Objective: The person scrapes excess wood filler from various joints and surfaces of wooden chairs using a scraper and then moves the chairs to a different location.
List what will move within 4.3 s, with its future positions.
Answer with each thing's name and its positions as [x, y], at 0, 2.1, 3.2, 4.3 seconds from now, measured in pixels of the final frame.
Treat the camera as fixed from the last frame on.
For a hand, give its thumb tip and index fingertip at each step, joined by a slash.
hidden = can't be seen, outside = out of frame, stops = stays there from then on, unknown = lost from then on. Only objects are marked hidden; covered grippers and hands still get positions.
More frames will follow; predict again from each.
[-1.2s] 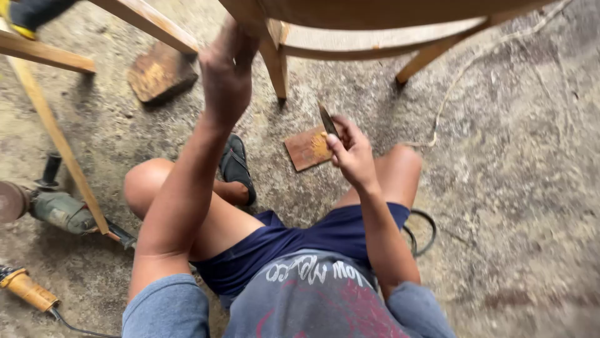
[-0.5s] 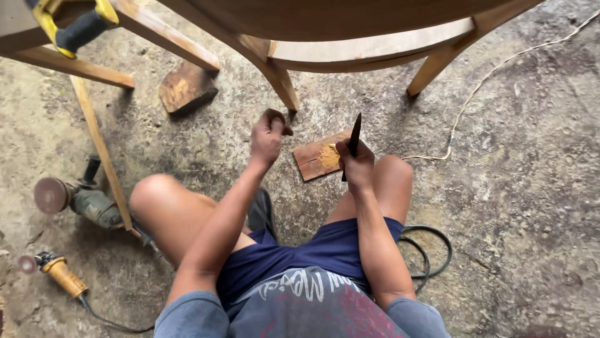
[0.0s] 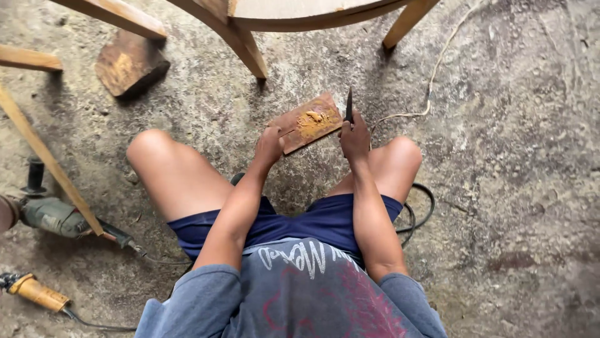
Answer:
metal scraper blade: [350, 109] [243, 28] [229, 15] [223, 32]
small wooden board with filler: [306, 123] [259, 133] stops
left hand: [279, 136]/[279, 127] outside outside outside
right hand: [347, 123]/[347, 115] [251, 47]/[250, 33] [236, 42]/[239, 26] [225, 54]/[231, 48]

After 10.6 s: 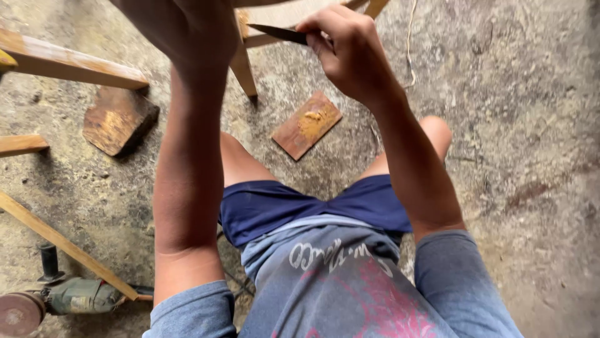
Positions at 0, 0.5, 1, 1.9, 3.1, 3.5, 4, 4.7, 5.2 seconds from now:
metal scraper blade: [289, 36] [337, 122] [338, 124] [265, 37] [268, 18] [267, 9] [272, 32] [278, 37] [275, 51]
right hand: [312, 29]/[306, 25] [341, 128]/[340, 123] [342, 126]/[341, 122] [284, 56]/[273, 45] [302, 21]/[280, 11] [302, 16]/[279, 6] [297, 46]/[283, 35] [305, 44]/[290, 36] [301, 66]/[292, 55]

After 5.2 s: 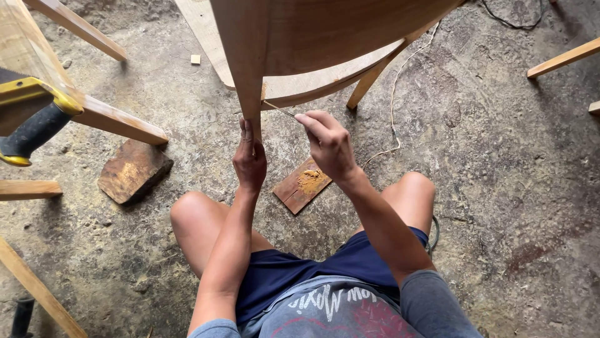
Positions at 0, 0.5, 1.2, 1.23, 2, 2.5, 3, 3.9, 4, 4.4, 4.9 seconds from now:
metal scraper blade: [286, 113] [290, 115] [332, 140] [337, 145] [329, 181] [319, 187] [312, 150] [290, 125] [284, 121] [274, 117] [271, 115]
left hand: [254, 139]/[246, 120] [256, 141]/[247, 121] [289, 154]/[275, 134] [296, 160]/[285, 139] [305, 200]/[297, 183] [283, 187]/[280, 178] [229, 125]/[237, 135] [250, 125]/[230, 108] stops
right hand: [305, 124]/[298, 116] [305, 125]/[300, 117] [340, 151]/[340, 146] [342, 154]/[343, 149] [335, 190]/[334, 185] [327, 189]/[324, 185] [316, 158]/[318, 153] [292, 138]/[292, 132] [290, 136]/[290, 130] [281, 129]/[280, 124] [272, 124]/[271, 118]

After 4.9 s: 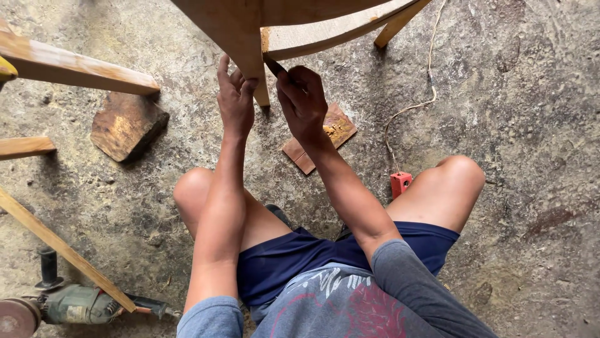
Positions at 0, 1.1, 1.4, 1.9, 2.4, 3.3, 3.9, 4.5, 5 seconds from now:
metal scraper blade: [277, 69] [279, 71] [276, 73] [306, 103] [292, 41] [284, 41] [304, 29] [289, 38] [292, 44]
right hand: [279, 82]/[278, 74] [281, 84]/[281, 75] [282, 85]/[282, 77] [309, 111]/[309, 101] [311, 44]/[311, 39] [302, 46]/[306, 45] [314, 42]/[310, 35] [304, 49]/[301, 37] [307, 54]/[301, 46]

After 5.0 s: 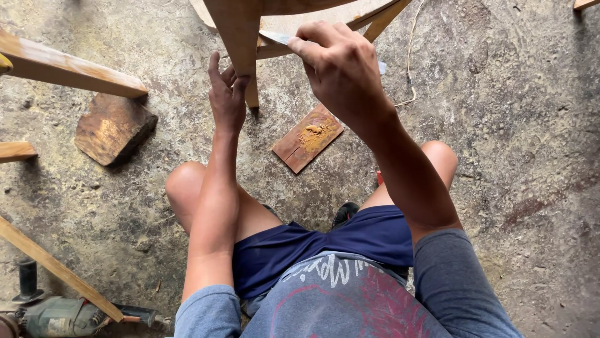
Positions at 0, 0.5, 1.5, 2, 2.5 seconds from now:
metal scraper blade: [283, 39] [334, 84] [344, 191] [344, 214] [351, 221]
left hand: [244, 75]/[213, 54] [243, 74]/[216, 54] [223, 121]/[279, 78] [217, 121]/[254, 92] [223, 117]/[254, 90]
right hand: [296, 49]/[291, 42] [346, 84]/[343, 65] [332, 211]/[346, 170] [332, 231]/[342, 187] [340, 231]/[346, 194]

